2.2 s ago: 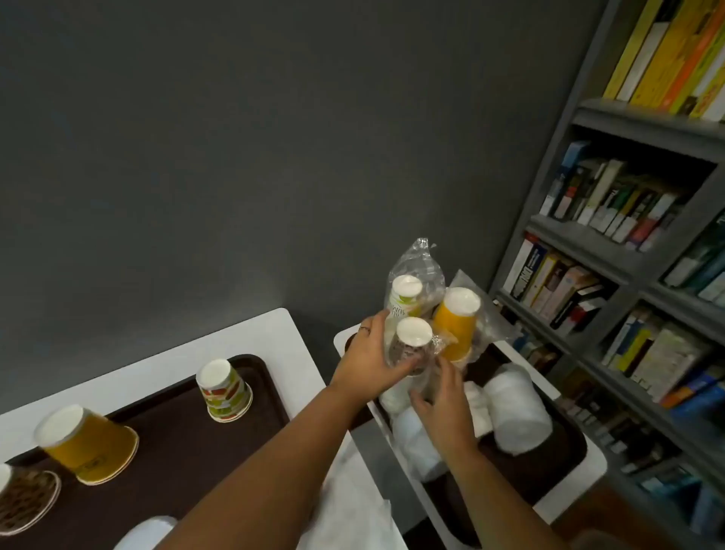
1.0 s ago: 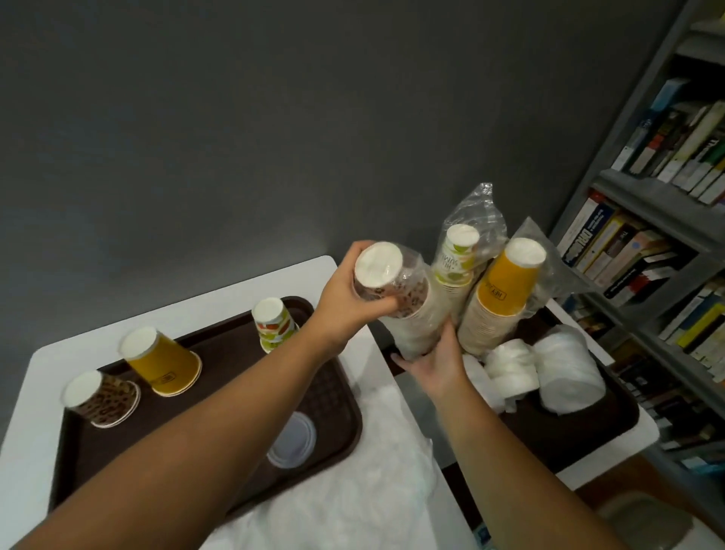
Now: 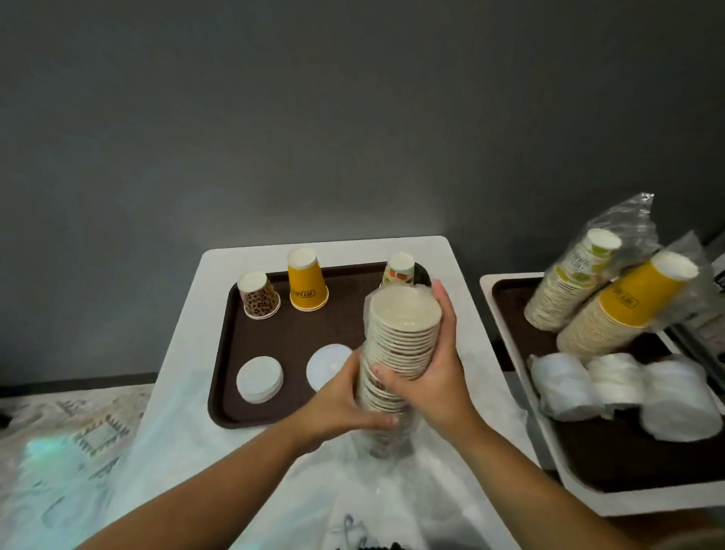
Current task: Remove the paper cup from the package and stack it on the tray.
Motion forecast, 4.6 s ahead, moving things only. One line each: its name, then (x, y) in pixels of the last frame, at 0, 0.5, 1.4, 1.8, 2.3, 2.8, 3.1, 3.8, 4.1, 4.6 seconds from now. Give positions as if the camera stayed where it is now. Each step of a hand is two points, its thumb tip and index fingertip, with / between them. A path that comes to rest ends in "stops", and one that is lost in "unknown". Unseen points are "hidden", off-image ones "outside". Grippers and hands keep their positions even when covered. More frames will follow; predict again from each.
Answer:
stack of leopard-print cups in plastic sleeve: (395, 363) (386, 397) (388, 410) (401, 414) (394, 415) (367, 380) (289, 394) (230, 421) (228, 421) (219, 404)
leopard-print paper cup: hidden hidden hidden hidden hidden hidden hidden (213, 366) (209, 352) (224, 302)
left hand: (400, 424)/(385, 345) (399, 428)/(395, 376) (392, 462)/(364, 335) (410, 438)/(396, 363) (391, 461)/(385, 399) (359, 449)/(358, 393) (302, 468)/(290, 394) (244, 425)/(229, 324) (248, 380)/(232, 325) (238, 350)/(224, 321)
right hand: (368, 371)/(428, 283) (359, 426)/(387, 340) (362, 468)/(380, 404) (392, 469)/(387, 437) (383, 458)/(393, 388) (347, 439)/(364, 360) (283, 417)/(299, 332) (209, 397)/(207, 322) (199, 376)/(200, 321) (261, 324)/(225, 285)

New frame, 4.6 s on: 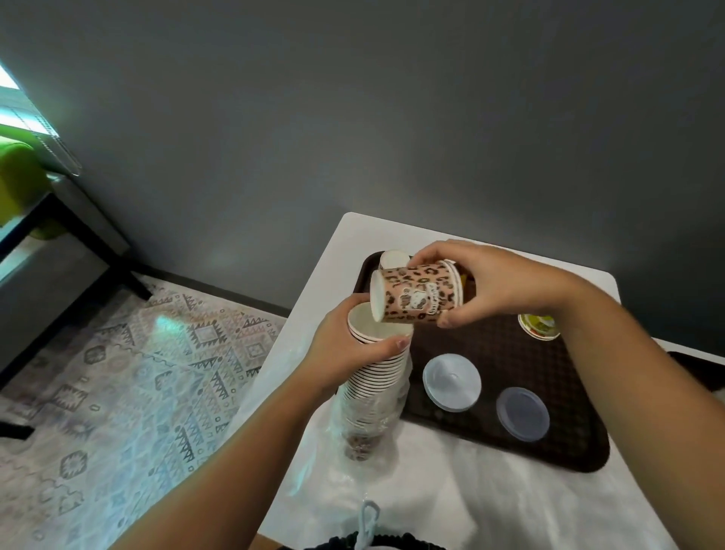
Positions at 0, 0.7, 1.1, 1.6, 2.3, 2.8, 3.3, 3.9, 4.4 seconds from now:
stack of leopard-print cups in plastic sleeve: (372, 388) (368, 364) (369, 367) (377, 380) (380, 399) (368, 389) (366, 378) (367, 378) (377, 389)
leopard-print paper cup: (416, 293) (399, 237) (391, 268) (391, 259) (391, 259) (391, 259) (391, 259) hidden hidden
leopard-print paper cup: hidden hidden hidden (384, 307) (409, 308) (411, 293) (393, 238) (388, 265) (390, 262)
left hand: (410, 345)/(388, 302) (398, 324)/(382, 290) (400, 330)/(383, 290) (418, 350)/(398, 299) (423, 358)/(392, 315) (400, 341)/(372, 304) (397, 339)/(373, 298) (406, 345)/(375, 296) (422, 372)/(380, 292)
right hand: (434, 323)/(406, 268) (380, 256)/(408, 226) (387, 262)/(395, 231) (361, 325)/(376, 271) (394, 310)/(382, 256) (404, 331)/(389, 282) (378, 255)/(400, 212) (394, 273)/(394, 246) (365, 347)/(374, 300)

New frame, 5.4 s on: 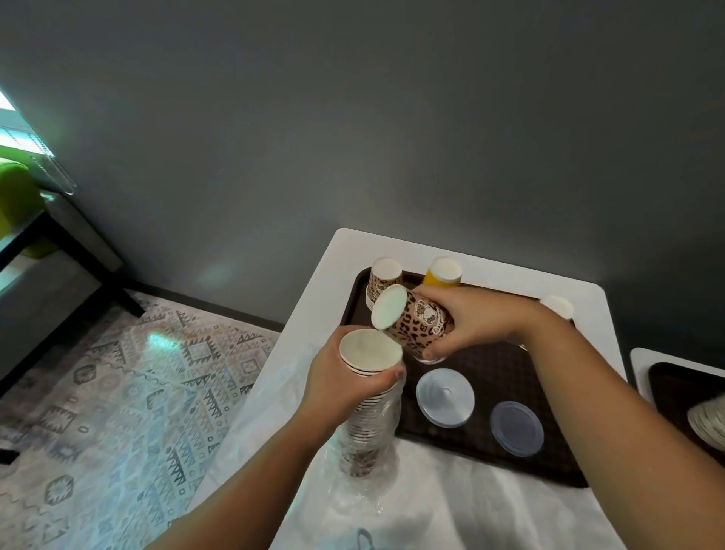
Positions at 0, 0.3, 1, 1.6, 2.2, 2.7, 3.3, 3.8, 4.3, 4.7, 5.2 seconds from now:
stack of leopard-print cups in plastic sleeve: (369, 408) (368, 400) (361, 392) (365, 406) (367, 408) (363, 400) (362, 392) (366, 395) (368, 407) (362, 410) (361, 401)
leopard-print paper cup: (412, 321) (395, 258) (379, 276) (378, 277) (378, 277) (378, 277) hidden hidden hidden hidden hidden
leopard-print paper cup: hidden hidden hidden (369, 340) (393, 326) (393, 247) (383, 278) (374, 271) stops
leopard-print paper cup: hidden hidden hidden hidden hidden hidden hidden (370, 340) (377, 340) (397, 333) (400, 242)
left hand: (400, 375)/(372, 338) (401, 364)/(374, 329) (396, 358)/(368, 323) (409, 372)/(371, 329) (404, 363)/(362, 329) (398, 352)/(359, 320) (395, 348)/(358, 315) (409, 365)/(363, 310) (413, 367)/(385, 327) (401, 371)/(374, 335) (399, 362)/(372, 325)
right hand: (420, 357)/(399, 309) (379, 267)/(396, 246) (385, 277)/(385, 258) (347, 363)/(358, 325) (402, 331)/(391, 295) (377, 256)/(396, 233) (387, 261)/(391, 247) (354, 349)/(350, 320) (367, 348)/(353, 310) (415, 353)/(385, 310) (384, 270)/(405, 228)

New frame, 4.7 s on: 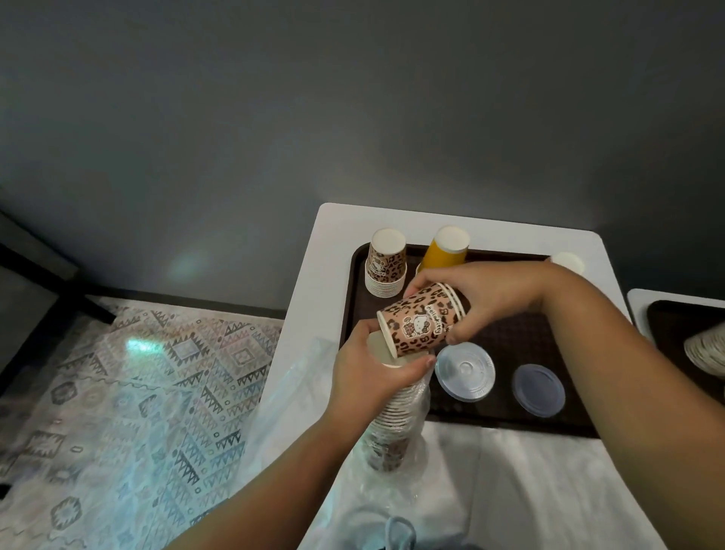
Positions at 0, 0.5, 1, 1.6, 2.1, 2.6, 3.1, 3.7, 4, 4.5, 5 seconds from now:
stack of leopard-print cups in plastic sleeve: (394, 408) (393, 400) (396, 397) (401, 407) (400, 421) (398, 418) (392, 406) (393, 405) (395, 408) (400, 424) (399, 415)
leopard-print paper cup: (420, 321) (406, 217) (387, 243) (390, 257) (390, 257) (390, 257) (390, 257) hidden hidden hidden hidden
leopard-print paper cup: hidden hidden hidden hidden (404, 358) (429, 330) (405, 219) (390, 252) stops
leopard-print paper cup: hidden hidden hidden hidden hidden hidden hidden hidden (394, 351) (403, 344) (412, 303)
left hand: (430, 361)/(392, 325) (428, 352)/(390, 315) (427, 354)/(389, 316) (442, 371)/(386, 323) (435, 377)/(392, 335) (431, 375)/(389, 341) (424, 364)/(379, 330) (423, 364)/(382, 330) (430, 366)/(385, 330) (441, 376)/(394, 341) (430, 374)/(381, 336)
right hand: (444, 341)/(403, 297) (393, 252)/(409, 200) (377, 248)/(397, 209) (370, 322)/(359, 278) (387, 385)/(372, 329) (437, 363)/(408, 306) (378, 237)/(408, 199) (377, 233)/(394, 192) (372, 347)/(363, 309) (394, 353)/(375, 305) (413, 346)/(397, 290)

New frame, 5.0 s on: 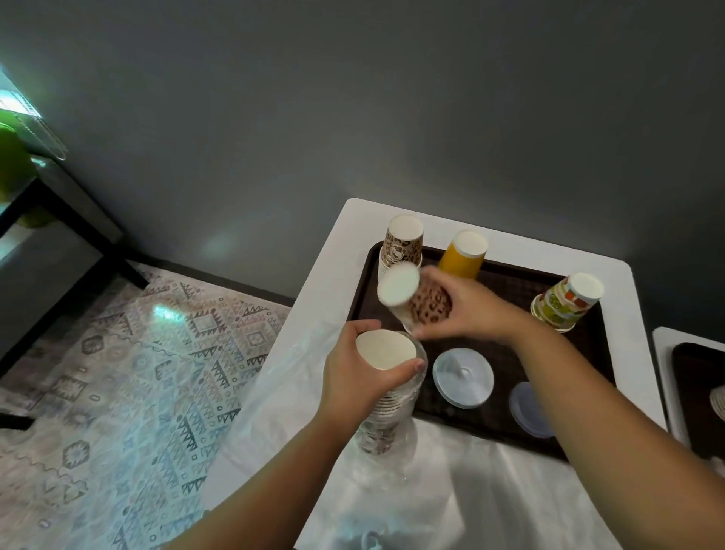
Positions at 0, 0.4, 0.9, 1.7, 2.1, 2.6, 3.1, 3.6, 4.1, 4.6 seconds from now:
stack of leopard-print cups in plastic sleeve: (385, 399) (383, 394) (383, 391) (384, 403) (388, 412) (381, 418) (384, 426) (384, 413) (382, 402) (382, 399)
leopard-print paper cup: (415, 296) (418, 204) (400, 236) (405, 244) (405, 244) (405, 244) (405, 244) (405, 244) (405, 244) hidden
leopard-print paper cup: hidden hidden hidden hidden hidden hidden (388, 372) (421, 337) (416, 204) (402, 231)
left hand: (421, 365)/(380, 323) (418, 362)/(379, 319) (416, 361)/(379, 318) (418, 428)/(373, 352) (422, 458)/(376, 385) (412, 408)/(376, 351) (410, 399)/(382, 347) (415, 385)/(380, 340) (413, 376)/(375, 332) (412, 375)/(376, 333)
right hand: (409, 336)/(402, 281) (396, 226)/(424, 191) (388, 243)/(405, 197) (369, 423)/(389, 341) (366, 454)/(391, 377) (403, 422)/(380, 364) (366, 397)/(367, 326) (439, 363)/(413, 308) (392, 226)/(416, 181) (399, 218)/(404, 190)

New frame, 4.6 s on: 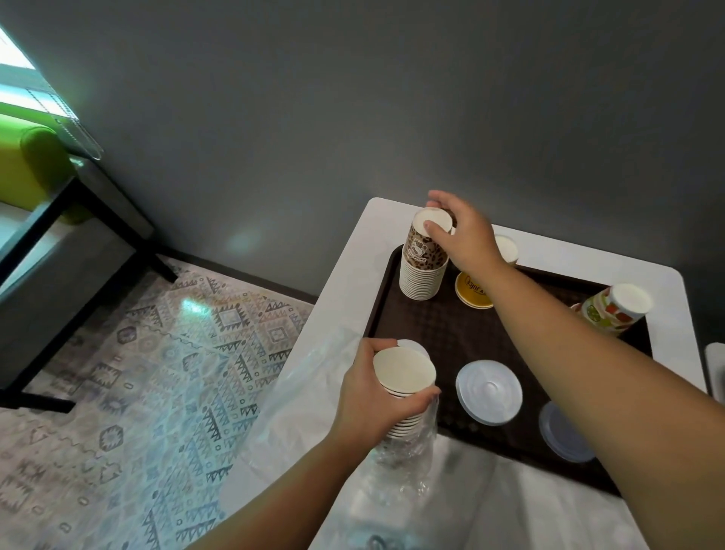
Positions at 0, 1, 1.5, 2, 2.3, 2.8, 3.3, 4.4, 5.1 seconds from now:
stack of leopard-print cups in plastic sleeve: (403, 417) (412, 445) (409, 436) (409, 430) (409, 428) (408, 429) (409, 440) (410, 432) (409, 425)
leopard-print paper cup: hidden (421, 386) (455, 365) (447, 197) (430, 230) (426, 235) (432, 237) hidden hidden
leopard-print paper cup: hidden hidden hidden hidden hidden hidden (412, 384) (439, 243) (426, 228)
left hand: (436, 393)/(398, 347) (454, 415)/(416, 355) (446, 408)/(405, 355) (445, 404)/(402, 352) (445, 404)/(402, 352) (449, 412)/(404, 354) (452, 423)/(402, 352) (447, 414)/(404, 363) (446, 412)/(403, 358)
right hand: (425, 223)/(431, 192) (405, 407)/(391, 344) (465, 399)/(442, 336) (417, 220)/(456, 173) (412, 222)/(442, 183) (403, 258)/(421, 214) (400, 415)/(392, 347) (412, 276)/(440, 218) (407, 221)/(429, 191)

